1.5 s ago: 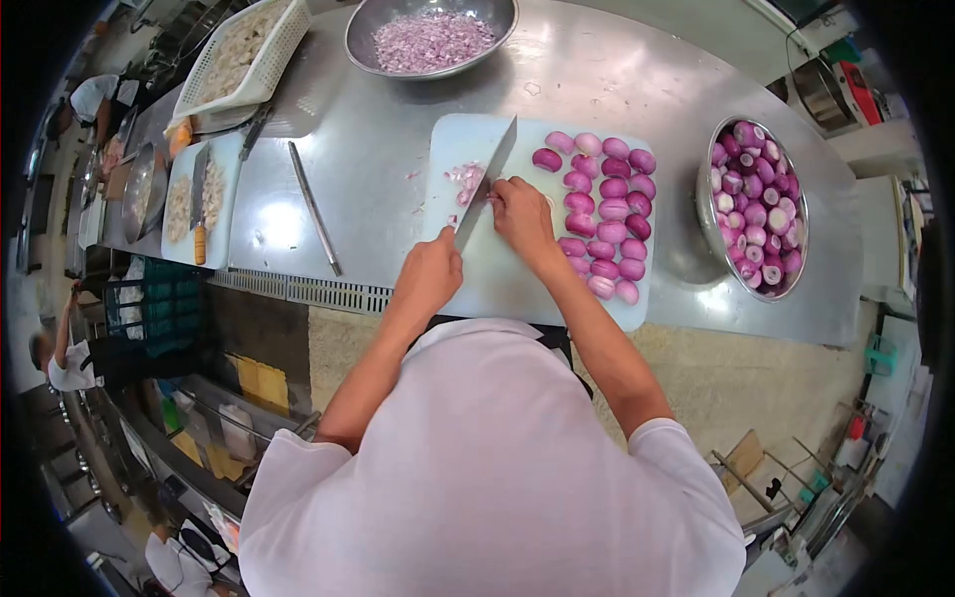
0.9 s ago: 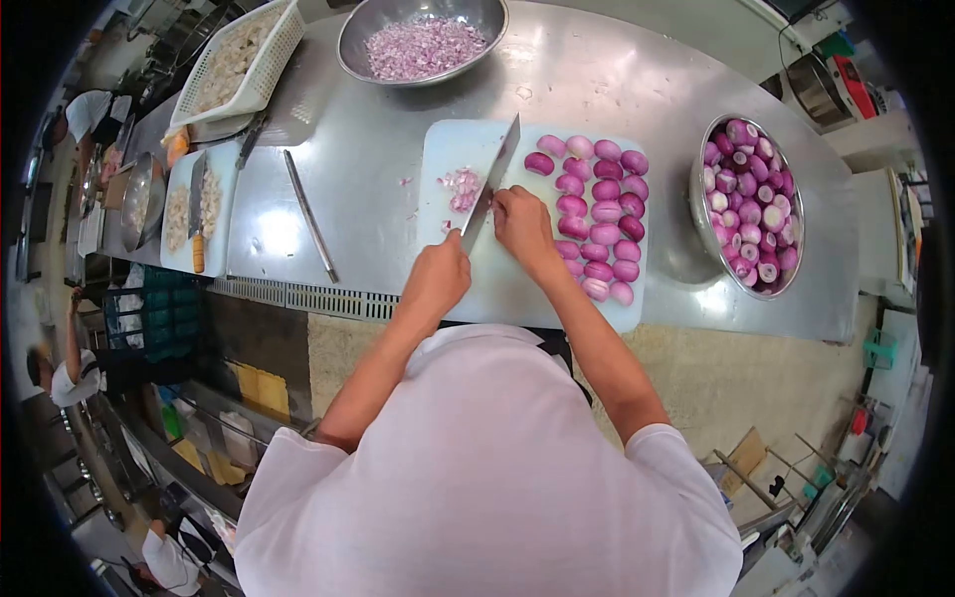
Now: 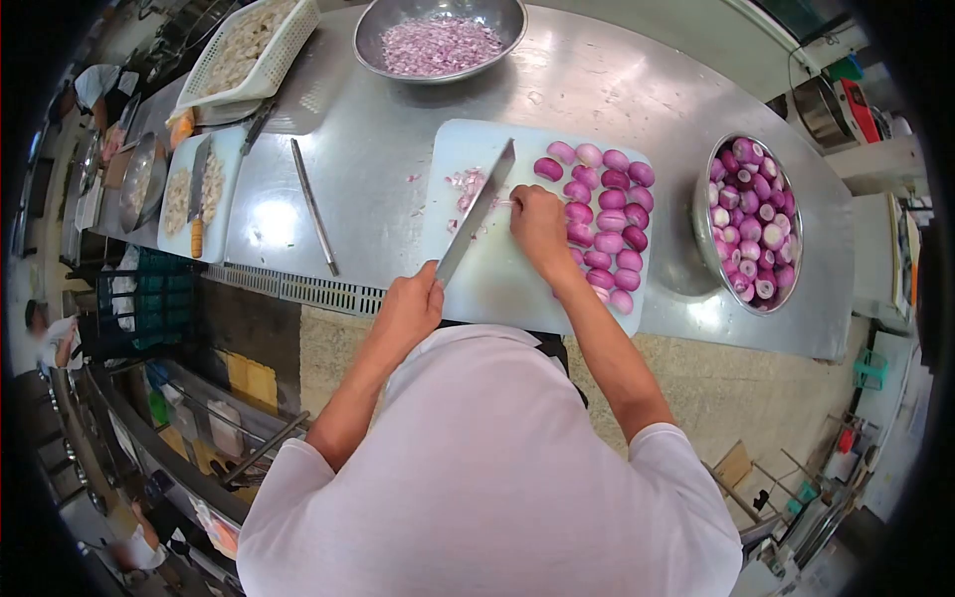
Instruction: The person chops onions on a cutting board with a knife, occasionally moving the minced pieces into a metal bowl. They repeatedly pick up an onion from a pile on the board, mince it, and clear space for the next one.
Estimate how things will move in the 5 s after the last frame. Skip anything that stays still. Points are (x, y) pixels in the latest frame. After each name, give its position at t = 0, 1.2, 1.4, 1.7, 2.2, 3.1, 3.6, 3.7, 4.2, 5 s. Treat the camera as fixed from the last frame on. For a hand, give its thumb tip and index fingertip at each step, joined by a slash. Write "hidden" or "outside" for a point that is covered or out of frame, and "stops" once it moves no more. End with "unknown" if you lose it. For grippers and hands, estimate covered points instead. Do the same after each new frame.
large steel kitchen knife: (477, 209) (478, 230) (458, 227) (476, 198) (484, 207) (497, 209) stops
dark purple onion half: (548, 169) (545, 168) (533, 183) (502, 197) (505, 198) (512, 198) (513, 202) stops
left hand: (439, 279)/(432, 277) (432, 285)/(429, 274) (421, 285)/(414, 285) (447, 260)/(440, 253) (456, 272)/(450, 261) (448, 284)/(450, 265) (446, 287)/(448, 268) (445, 281)/(448, 262) (446, 289)/(452, 266) (449, 285)/(452, 258)
right hand: (523, 201)/(515, 195) (551, 166)/(546, 156) (540, 183)/(534, 175) (510, 195)/(505, 192) (511, 197)/(507, 192) (519, 197)/(517, 192) (521, 201)/(521, 198) stops

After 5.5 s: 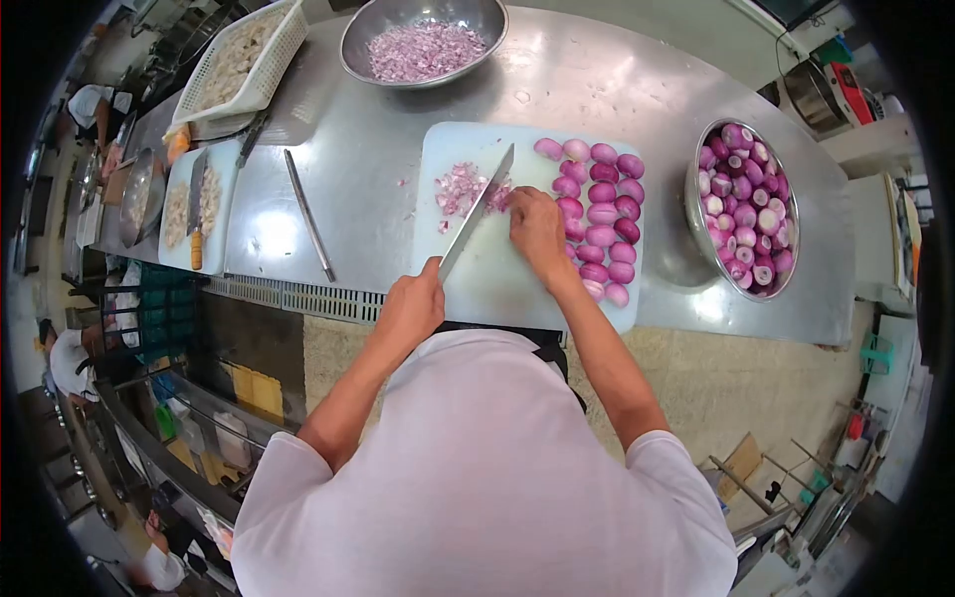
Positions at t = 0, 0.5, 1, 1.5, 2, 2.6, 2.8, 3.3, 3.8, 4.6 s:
large steel kitchen knife: (476, 213) (486, 224) (489, 227) (493, 240) (472, 239) (475, 197) (476, 198) (481, 199) (486, 197) (494, 200)
peeled pink onion half: (548, 149) (548, 149) (548, 149) (548, 149) (547, 147) (495, 193) (497, 192) (501, 188) (502, 193) (509, 195)
left hand: (437, 277)/(436, 257) (441, 288)/(441, 272) (445, 290)/(444, 279) (444, 294)/(442, 285) (428, 291)/(425, 284) (447, 261)/(442, 239) (445, 270)/(442, 250) (452, 266)/(446, 250) (455, 258)/(450, 244) (461, 268)/(457, 253)
right hand: (516, 201)/(512, 196) (515, 205)/(514, 200) (517, 207)/(517, 204) (564, 174)/(563, 173) (553, 141)/(548, 133) (507, 188)/(499, 181) (508, 185)/(499, 178) (509, 183)/(503, 180) (509, 183)/(507, 180) (513, 186)/(511, 182)

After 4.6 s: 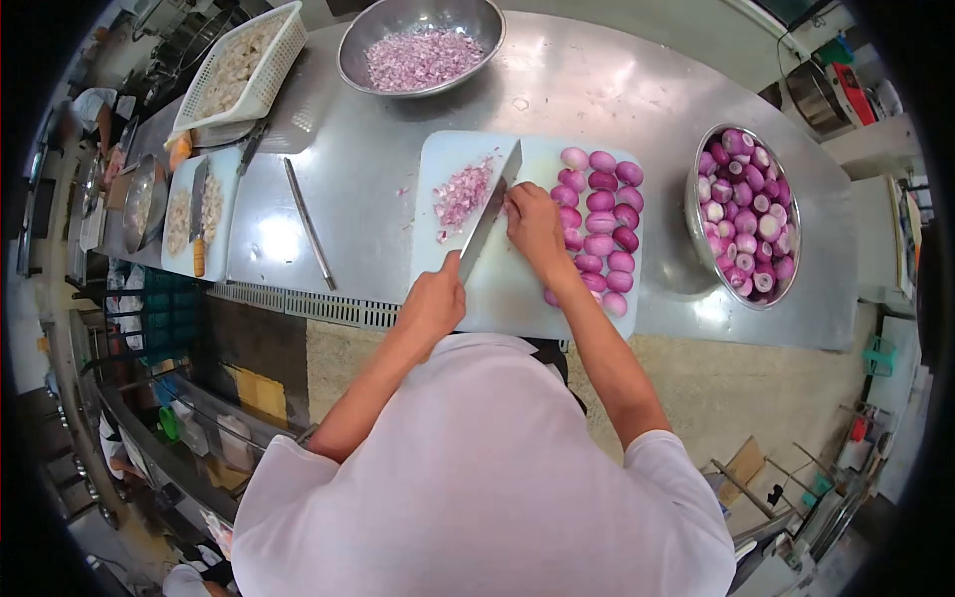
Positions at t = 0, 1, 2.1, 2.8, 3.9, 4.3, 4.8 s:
large steel kitchen knife: (491, 210) (487, 207) (472, 213) (488, 222) (461, 217) (457, 226) (470, 218)
peeled pink onion half: (551, 296) (551, 296) (551, 296) hidden (551, 294) (509, 278) (483, 218)
left hand: (458, 279)/(454, 263) (447, 282)/(450, 251) (436, 281)/(436, 258) (446, 288)/(449, 264) (430, 277)/(425, 268) (413, 284)/(413, 271) (432, 283)/(432, 266)
right hand: (510, 196)/(508, 192) (514, 201)/(510, 196) (510, 206)/(507, 201) (513, 208)/(510, 204) (564, 306)/(565, 298) (523, 284)/(519, 274) (499, 211)/(493, 203)

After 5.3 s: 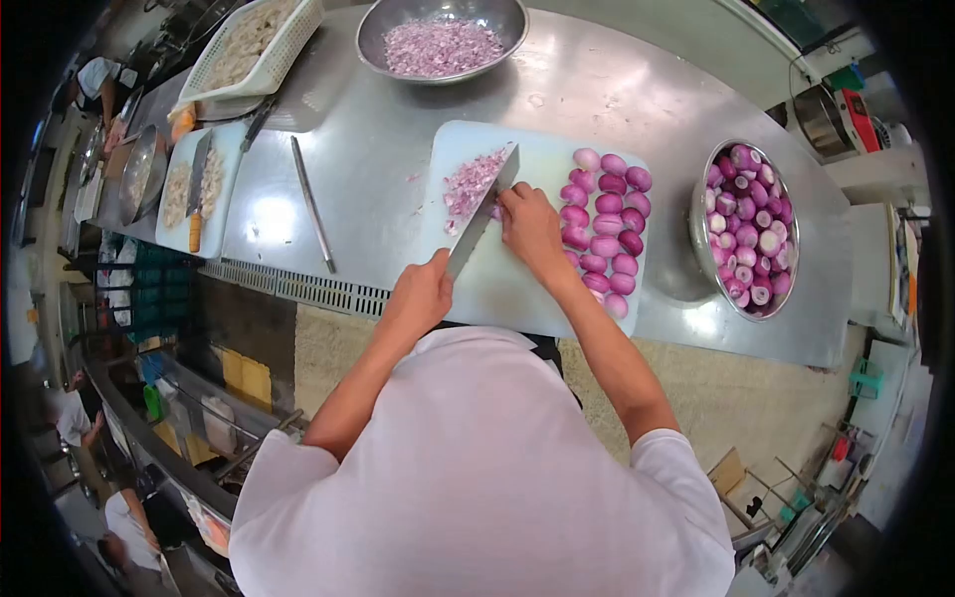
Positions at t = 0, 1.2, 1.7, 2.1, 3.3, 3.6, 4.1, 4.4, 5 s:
large steel kitchen knife: (483, 210) (497, 208) (502, 206) (491, 201) (500, 206) (496, 203) (512, 200) (521, 196) (517, 184)
peeled pink onion half: (498, 210) (506, 213) (510, 214) (504, 210) (510, 214) (505, 211) (514, 214) (521, 214) hidden
left hand: (446, 275)/(443, 261) (461, 266)/(459, 252) (463, 267)/(460, 253) (450, 269)/(453, 244) (457, 268)/(458, 248) (455, 270)/(457, 248) (474, 262)/(471, 249) (484, 252)/(482, 239) (477, 244)/(474, 231)
right hand: (510, 206)/(504, 198) (516, 209)/(512, 201) (521, 212)/(516, 206) (521, 208)/(517, 205) (523, 206)/(519, 203) (522, 212)/(518, 208) (527, 210)/(521, 205) (530, 211)/(525, 206) (583, 246)/(583, 240)

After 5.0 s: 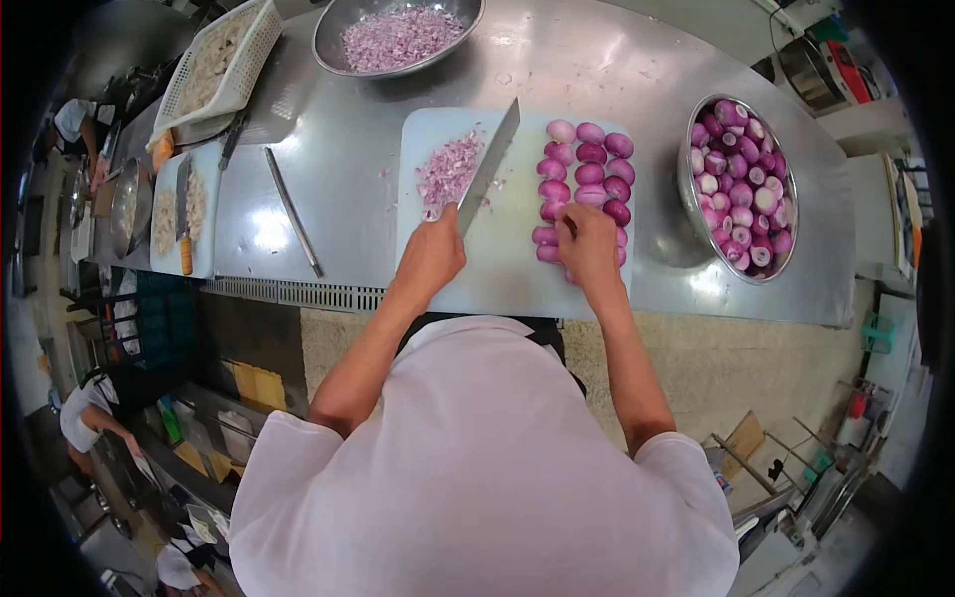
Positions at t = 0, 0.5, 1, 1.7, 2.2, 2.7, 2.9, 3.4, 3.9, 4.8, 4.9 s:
large steel kitchen knife: (488, 166) (476, 168) (450, 170) (474, 175) (479, 176) (482, 175) (485, 175) (493, 173) (484, 166) (497, 170) (501, 168)
peeled purple onion half: (548, 254) (546, 254) (490, 202) (480, 197) (484, 198) (488, 199) stops
left hand: (454, 232)/(450, 218) (445, 231)/(441, 211) (421, 238)/(418, 222) (447, 237)/(442, 216) (452, 238)/(446, 225) (450, 245)/(446, 227) (451, 243)/(446, 226) (456, 236)/(455, 213) (448, 231)/(448, 212) (455, 236)/(454, 222) (463, 233)/(460, 222)
right hand: (564, 221)/(563, 215) (555, 263)/(554, 246) (501, 202)/(496, 190) (495, 197)/(484, 189) (498, 196)/(489, 188) (499, 191)/(493, 188) (502, 196)/(497, 192) (501, 194)/(498, 191) (502, 201)/(498, 198) (502, 193)/(498, 190) (500, 193)/(496, 189)

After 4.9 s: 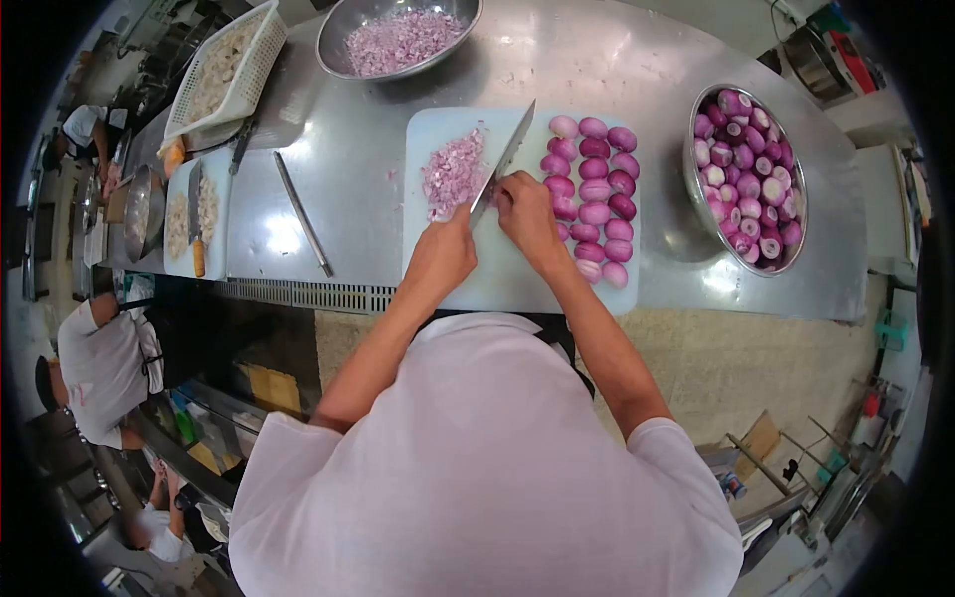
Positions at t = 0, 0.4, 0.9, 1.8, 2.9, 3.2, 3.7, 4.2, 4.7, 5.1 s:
large steel kitchen knife: (503, 164) (503, 165) (486, 163) (505, 159) (460, 165) (468, 165) (475, 166) (487, 161) (496, 157) (495, 160)
peeled magenta onion half: (561, 230) (561, 230) (561, 230) (561, 230) (509, 219) (483, 198) (482, 197) (490, 195) stops
left hand: (466, 230)/(463, 218) (463, 229)/(463, 216) (450, 231)/(449, 211) (473, 230)/(470, 211) (434, 228)/(429, 209) (441, 228)/(438, 210) (452, 226)/(447, 214) (460, 224)/(457, 207) stops
right hand: (503, 189)/(499, 186) (505, 190)/(501, 186) (506, 193)/(496, 189) (507, 194)/(503, 191) (522, 223)/(521, 213) (495, 191)/(492, 183) (497, 195)/(488, 185) (497, 195)/(493, 190) stops

